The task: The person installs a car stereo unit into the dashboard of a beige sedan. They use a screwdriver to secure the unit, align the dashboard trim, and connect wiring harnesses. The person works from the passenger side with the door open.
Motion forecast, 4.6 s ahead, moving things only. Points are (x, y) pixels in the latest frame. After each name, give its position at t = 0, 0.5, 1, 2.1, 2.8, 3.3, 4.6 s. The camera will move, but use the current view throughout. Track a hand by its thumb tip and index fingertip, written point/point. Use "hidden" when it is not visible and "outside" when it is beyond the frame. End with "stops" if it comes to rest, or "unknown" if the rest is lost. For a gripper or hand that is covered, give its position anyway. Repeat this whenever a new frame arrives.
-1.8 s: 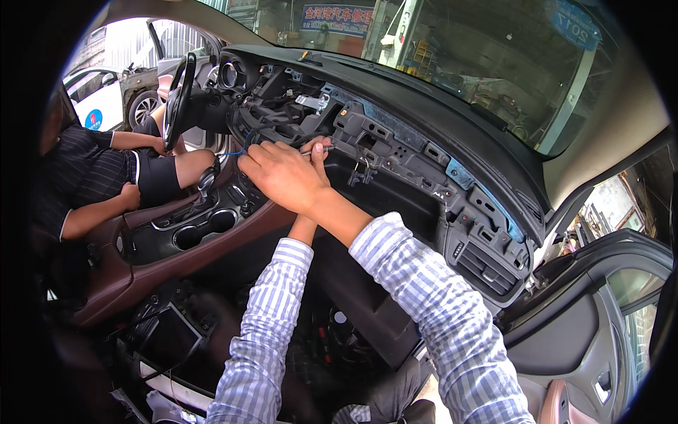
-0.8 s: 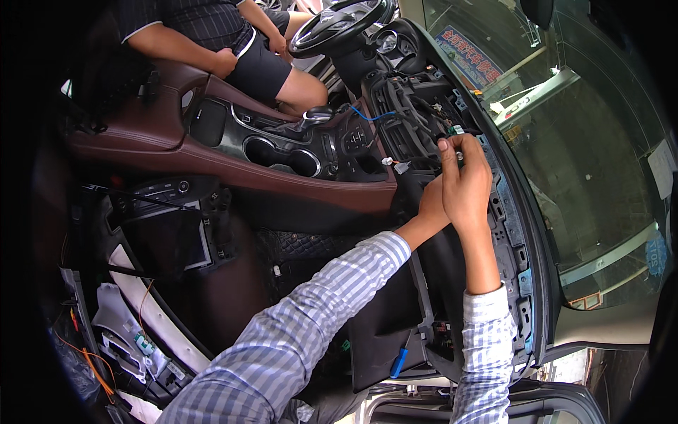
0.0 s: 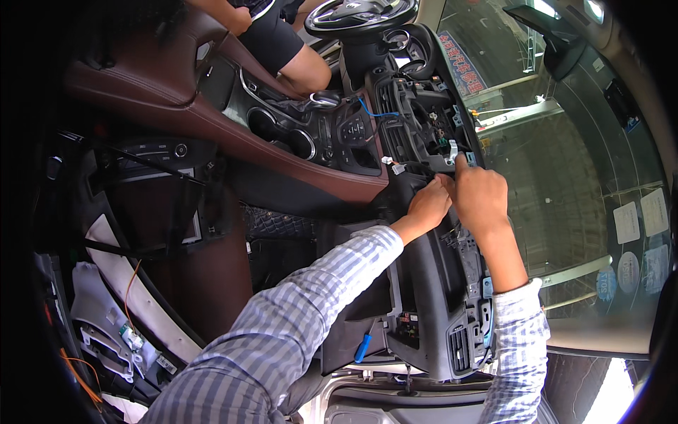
teal-handled nut driver: hidden hidden (301, 131) (345, 224) hidden hidden hidden
left hand: (453, 196)/(452, 189) (453, 204)/(450, 192) (452, 200)/(447, 185) (453, 195)/(447, 181) (450, 193)/(443, 186) (441, 182)/(433, 179) (446, 181)/(439, 182)
right hand: (451, 182)/(458, 179) (449, 187)/(456, 183) (443, 194)/(447, 188) (442, 196)/(443, 184) (425, 185)/(432, 179) (418, 184)/(425, 180) (416, 176)/(425, 167)

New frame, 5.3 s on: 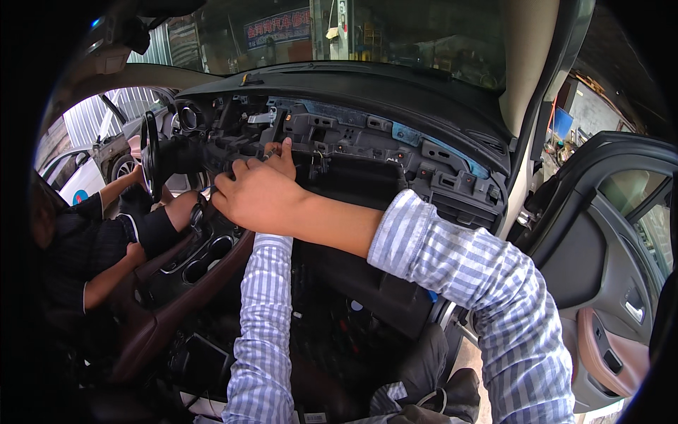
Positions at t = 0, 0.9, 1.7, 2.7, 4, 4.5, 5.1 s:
teal-handled nut driver: hidden (443, 306) (450, 328) (427, 339) (277, 150) (264, 138) (338, 141)
left hand: (287, 145)/(277, 149) (285, 135)/(278, 150) (280, 127)/(281, 139) (316, 333)/(316, 332) (362, 292)/(358, 293) (358, 284)/(357, 282) (344, 274)/(345, 274)
right hand: (235, 207)/(229, 193) (479, 300)/(476, 289) (487, 322)/(483, 311) (455, 338)/(449, 328) (243, 83)/(251, 107) (262, 144)/(258, 137) (337, 151)/(330, 133)

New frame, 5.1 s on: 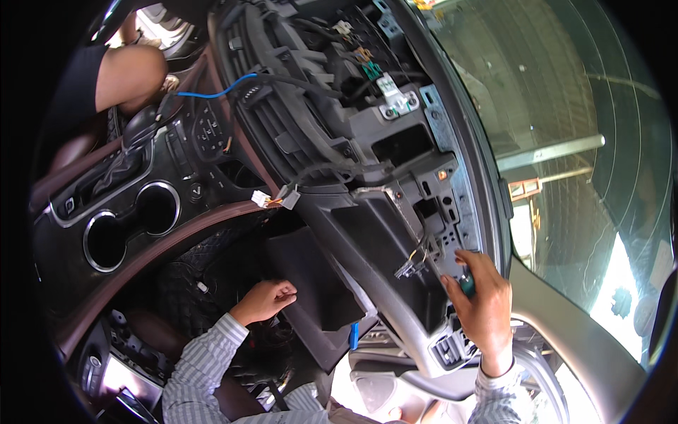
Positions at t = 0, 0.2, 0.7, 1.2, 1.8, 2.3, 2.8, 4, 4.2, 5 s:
teal-handled nut driver: (465, 284) (456, 315) (452, 282) (448, 285) (443, 292) (487, 361) (456, 378) (440, 347) (441, 349) (411, 371)
dark dashboard trim panel with air vent: (418, 278) (418, 278) (418, 278) (418, 278) (418, 278) (418, 278) (418, 278) (430, 303) (434, 299) (435, 285)
left hand: (296, 299)/(292, 294) (299, 301)/(295, 296) (302, 300)/(298, 294) (299, 301)/(296, 295) (291, 299)/(291, 295) (289, 293)/(289, 290) (291, 293)/(288, 289) (464, 321)/(460, 306) (466, 315)/(457, 305) (469, 303)/(454, 298)
right hand: (448, 278)/(462, 256) (444, 311)/(458, 297) (441, 282)/(455, 269) (436, 283)/(452, 278) (437, 290)/(452, 284) (478, 352)/(486, 344) (463, 353)/(460, 355) (463, 333)/(460, 316) (464, 335)/(458, 322) (417, 374)/(422, 356)

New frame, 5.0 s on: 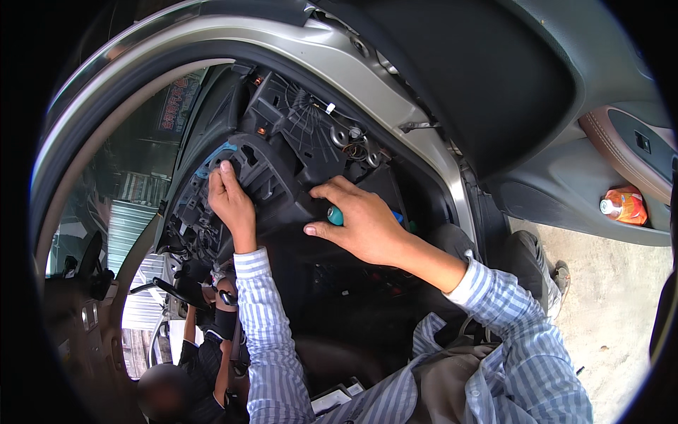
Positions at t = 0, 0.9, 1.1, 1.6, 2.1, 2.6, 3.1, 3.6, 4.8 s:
teal-handled nut driver: (341, 217) (350, 229) (352, 229) (360, 230) (330, 214) (335, 199) (338, 201) (343, 215) (343, 196)
dark dashboard trim panel with air vent: (231, 196) (244, 187) (244, 186) (243, 187) (236, 212) (241, 210) (239, 210) (234, 214) (234, 210)
left hand: (224, 164)/(231, 176) (295, 153)/(279, 162) (291, 153)/(278, 165) (288, 154)/(279, 162) (214, 211)/(223, 208) (234, 182)/(248, 193) (228, 190)/(247, 193) (223, 199)/(242, 201) (221, 200)/(238, 191)
right hand: (313, 230)/(318, 195) (294, 229)/(311, 203) (297, 230)/(316, 205) (304, 232)/(317, 202) (296, 223)/(318, 197) (300, 207)/(332, 193) (302, 205)/(332, 195) (313, 215)/(330, 190) (312, 200)/(338, 190)

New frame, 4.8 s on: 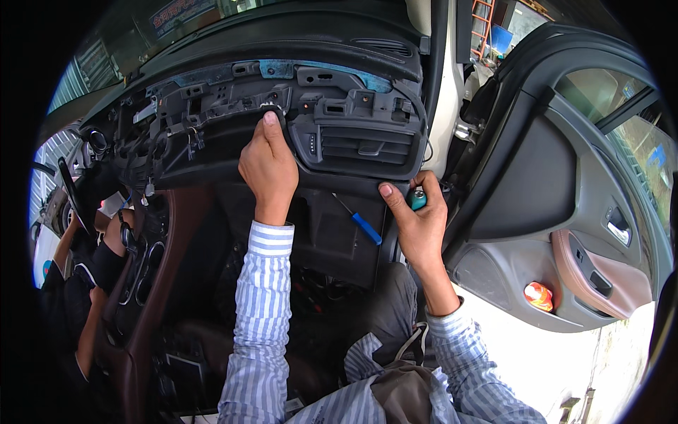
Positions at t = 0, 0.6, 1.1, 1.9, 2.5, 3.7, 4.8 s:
teal-handled nut driver: (417, 200) (425, 218) (428, 250) hidden hidden hidden hidden
left hand: (272, 113)/(274, 120) (260, 115)/(264, 129) (248, 144)/(250, 132) (356, 206)/(341, 172) (306, 203)/(336, 192) (274, 171)/(304, 163) (288, 165)/(341, 161)
right hand: (383, 186)/(408, 193) (396, 207)/(410, 195) (416, 212)/(415, 207) (290, 321)/(287, 316) (284, 327)/(284, 318) (361, 198)/(386, 191) (374, 181)/(397, 183)

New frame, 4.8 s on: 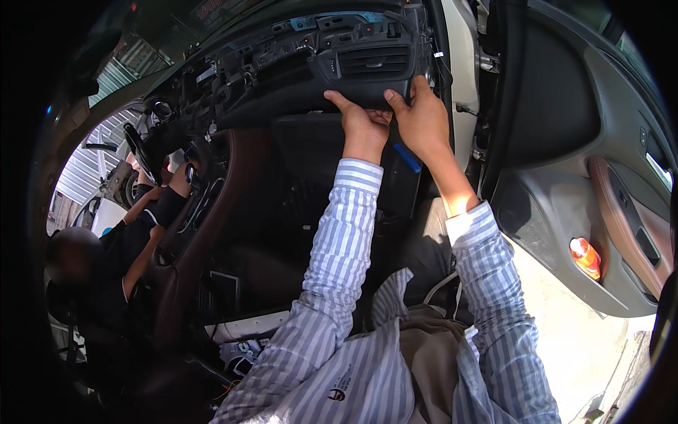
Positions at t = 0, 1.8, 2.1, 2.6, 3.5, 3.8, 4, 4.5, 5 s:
dark dashboard trim panel with air vent: (307, 76) (311, 68) (314, 71) (290, 87) (262, 102) (249, 111) (226, 115) stops
wiring harness with white and grey connectors: (211, 131) (211, 131) (211, 131) (211, 131) (211, 131) (211, 131) (211, 131) (211, 131) (208, 63)
left hand: (323, 95)/(370, 91) (319, 96)/(343, 93) (313, 103)/(349, 101) (269, 104)/(296, 96) (254, 108)/(286, 101) (253, 118)/(280, 111) (262, 124)/(279, 119) (319, 163)/(325, 169) (325, 164)/(327, 168)
right hand: (386, 94)/(410, 98) (396, 126)/(408, 119) (404, 127)/(415, 119) (434, 113)/(436, 106) (445, 116)/(449, 101) (448, 120)/(452, 106) (442, 139)/(445, 121) (219, 104)/(208, 103) (212, 76)/(214, 67)

